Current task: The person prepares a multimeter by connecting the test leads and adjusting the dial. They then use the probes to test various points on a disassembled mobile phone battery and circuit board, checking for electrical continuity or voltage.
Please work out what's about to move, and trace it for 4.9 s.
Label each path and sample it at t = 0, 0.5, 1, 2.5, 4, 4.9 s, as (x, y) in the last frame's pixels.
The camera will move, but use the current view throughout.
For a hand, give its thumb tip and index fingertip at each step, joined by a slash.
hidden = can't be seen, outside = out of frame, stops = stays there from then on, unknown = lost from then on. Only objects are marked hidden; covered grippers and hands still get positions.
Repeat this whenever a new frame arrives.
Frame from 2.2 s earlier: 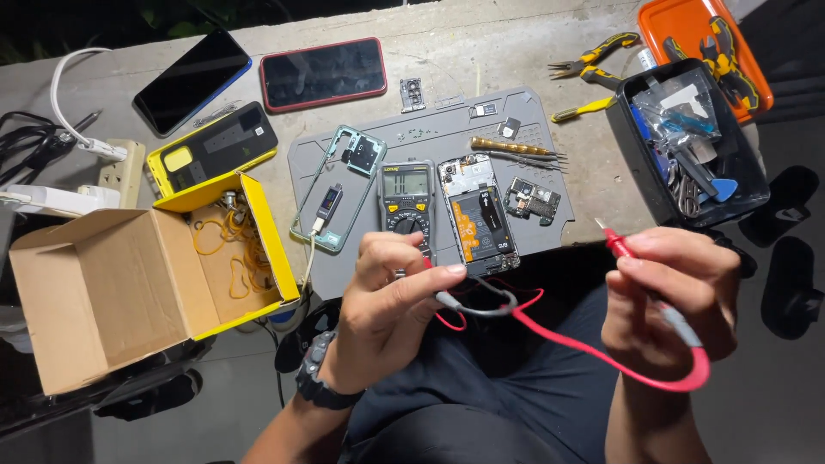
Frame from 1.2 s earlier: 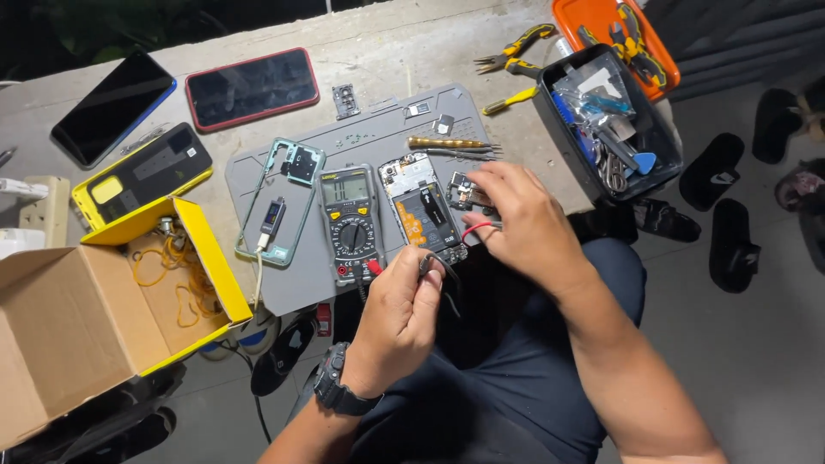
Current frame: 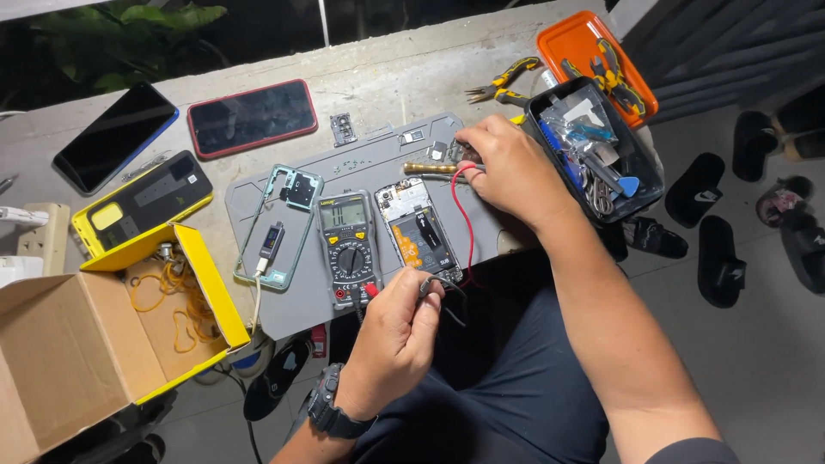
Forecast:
red multimeter probe with lead: (474, 168) (473, 260) (489, 222) (483, 264) (565, 201) (543, 208)
black and grey multimeter probe with lead: (427, 286) (405, 277) (424, 279) (434, 274) (527, 227) (515, 233)
left hand: (432, 295)/(441, 301) (414, 288)/(419, 257) (434, 290)/(426, 272) (431, 287)/(409, 277) (466, 253)/(400, 192) (431, 278)/(402, 190)
right hand: (467, 168)/(458, 138) (449, 240)/(443, 223) (472, 199)/(468, 195) (439, 279)/(422, 265) (523, 176)/(511, 183) (501, 185)/(494, 190)

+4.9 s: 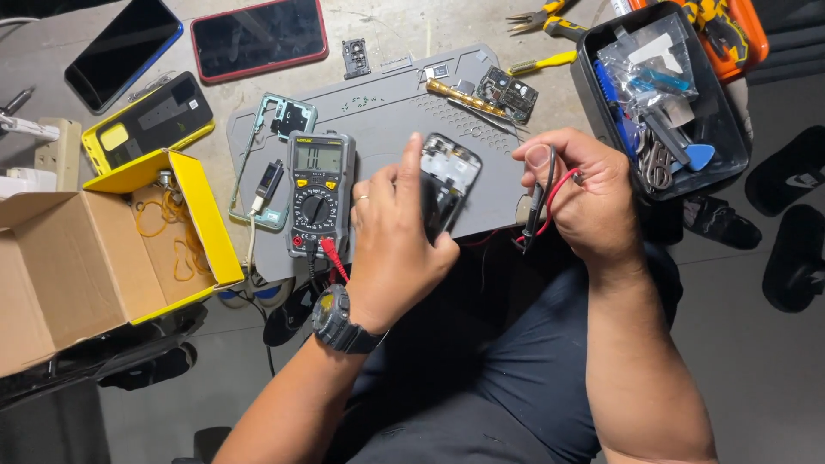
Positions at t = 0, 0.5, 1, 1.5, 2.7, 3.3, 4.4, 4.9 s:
red multimeter probe with lead: (576, 175) (615, 168) (635, 145) (604, 138) (582, 130) (587, 161) (572, 303) (576, 312)
black and grey multimeter probe with lead: (538, 202) (553, 171) (562, 138) (534, 130) (515, 122) (503, 147) (537, 275) (528, 269)
opened phone with exposed battery: (442, 187) (464, 190) (459, 189) (456, 183) (449, 185) (437, 158) (430, 181) (430, 181)
left hand: (437, 241)/(410, 137) (419, 227)/(467, 141) (444, 231)/(449, 159) (446, 217)/(448, 149) (434, 216)/(447, 157) (466, 187)/(463, 142) (503, 284)/(524, 272) (498, 279)/(502, 256)
right hand: (528, 142)/(520, 147) (576, 135)/(555, 137) (581, 126)/(573, 118) (551, 117)/(548, 107) (535, 109)/(532, 99) (532, 146)/(527, 134) (513, 290)/(506, 256) (506, 279)/(513, 245)

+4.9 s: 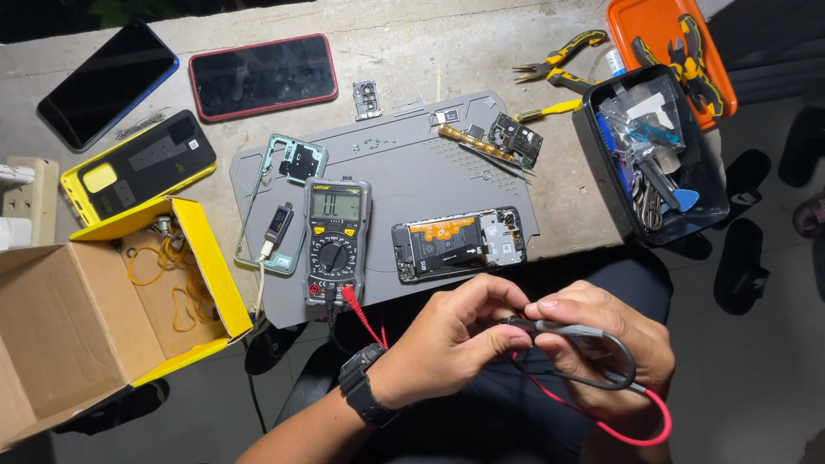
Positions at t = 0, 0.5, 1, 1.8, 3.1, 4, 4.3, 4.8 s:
red multimeter probe with lead: (612, 376) (595, 283) (576, 260) (553, 278) (541, 308) (533, 303) (520, 291) (519, 282)
black and grey multimeter probe with lead: (557, 327) (592, 249) (571, 224) (553, 242) (554, 280) (549, 275) (534, 263) (525, 249)
opened phone with exposed battery: (459, 244) (462, 242) (465, 243) (480, 269) (473, 283) (472, 284) (478, 289) (483, 288)
left hand: (525, 334)/(525, 310) (480, 278)/(463, 225) (444, 291)/(444, 219) (476, 311)/(452, 261) (479, 324)/(463, 285) (478, 325)/(462, 286) (470, 312)/(459, 283) (474, 310)/(460, 281)
right hand: (539, 340)/(545, 308) (588, 245)/(596, 233) (564, 221)/(572, 211) (548, 241)/(552, 229) (557, 275)/(563, 268) (546, 272)/(556, 265) (530, 262)/(538, 252) (514, 246)/(523, 237)

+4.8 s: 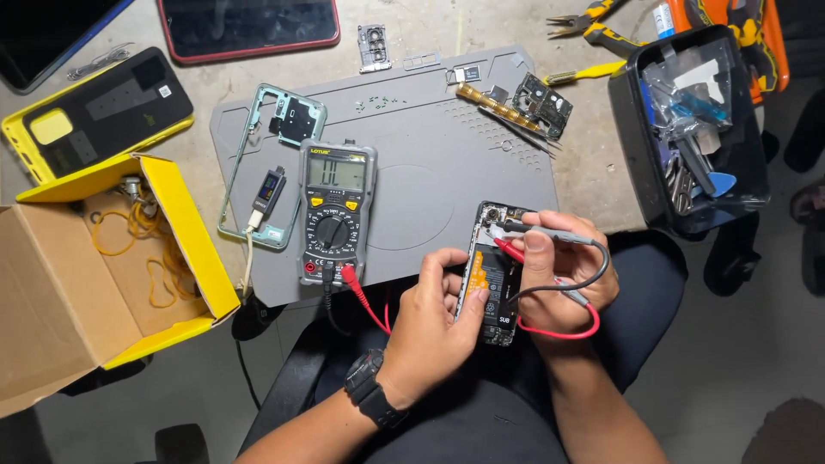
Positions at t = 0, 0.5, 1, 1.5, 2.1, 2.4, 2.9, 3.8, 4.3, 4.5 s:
black and grey multimeter probe with lead: (547, 233) (541, 238) (539, 239) (530, 237) (533, 231) (544, 236) (538, 232) stops
right hand: (536, 230)/(545, 220) (530, 237)/(540, 227) (525, 236)/(538, 228) (514, 233)/(527, 224) (514, 229)/(528, 218) (526, 233)/(539, 222) (519, 231)/(532, 218) stops

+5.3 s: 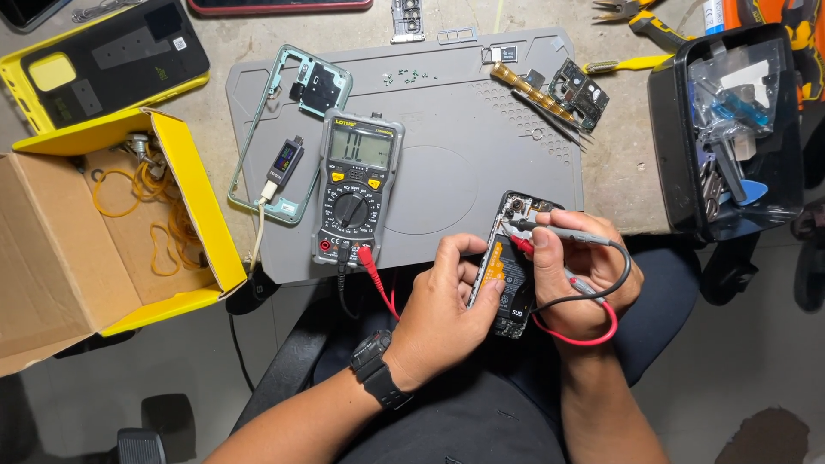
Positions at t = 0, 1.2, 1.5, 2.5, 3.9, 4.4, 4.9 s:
black and grey multimeter probe with lead: (562, 232) (565, 235) (564, 231) (568, 231) (567, 223) (572, 227) (583, 231)
right hand: (544, 228)/(558, 216) (547, 229)/(562, 221) (544, 227)/(559, 216) (549, 225)/(564, 218) (551, 217)/(564, 209) (554, 220)/(566, 215) (562, 228)/(574, 219)

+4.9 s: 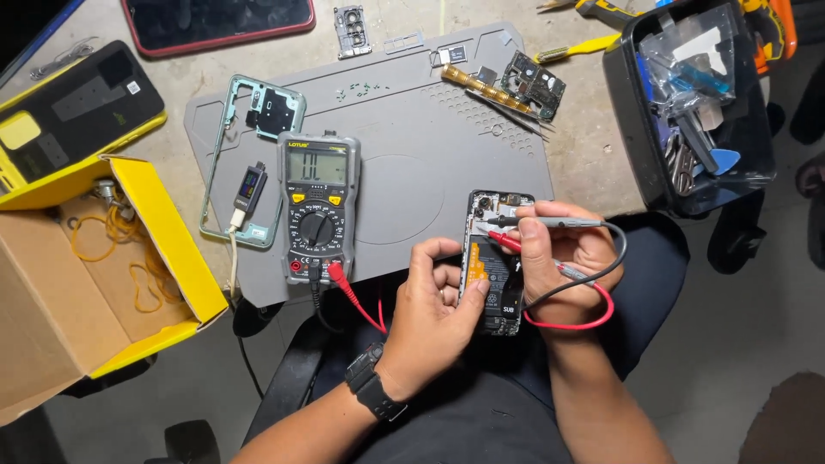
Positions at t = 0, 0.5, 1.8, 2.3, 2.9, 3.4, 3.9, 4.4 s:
red multimeter probe with lead: (535, 256) (524, 258) (520, 259) (522, 264) (518, 267) (523, 259) stops
black and grey multimeter probe with lead: (549, 222) (535, 226) (533, 231) (527, 238) (526, 238) (545, 237) (541, 237) (534, 236)
right hand: (528, 221)/(540, 210) (518, 224)/(531, 212) (515, 228)/(529, 217) (509, 229)/(526, 224) (500, 229)/(508, 222) (515, 226)/(526, 223) (511, 228)/(522, 225) (503, 228)/(511, 223)

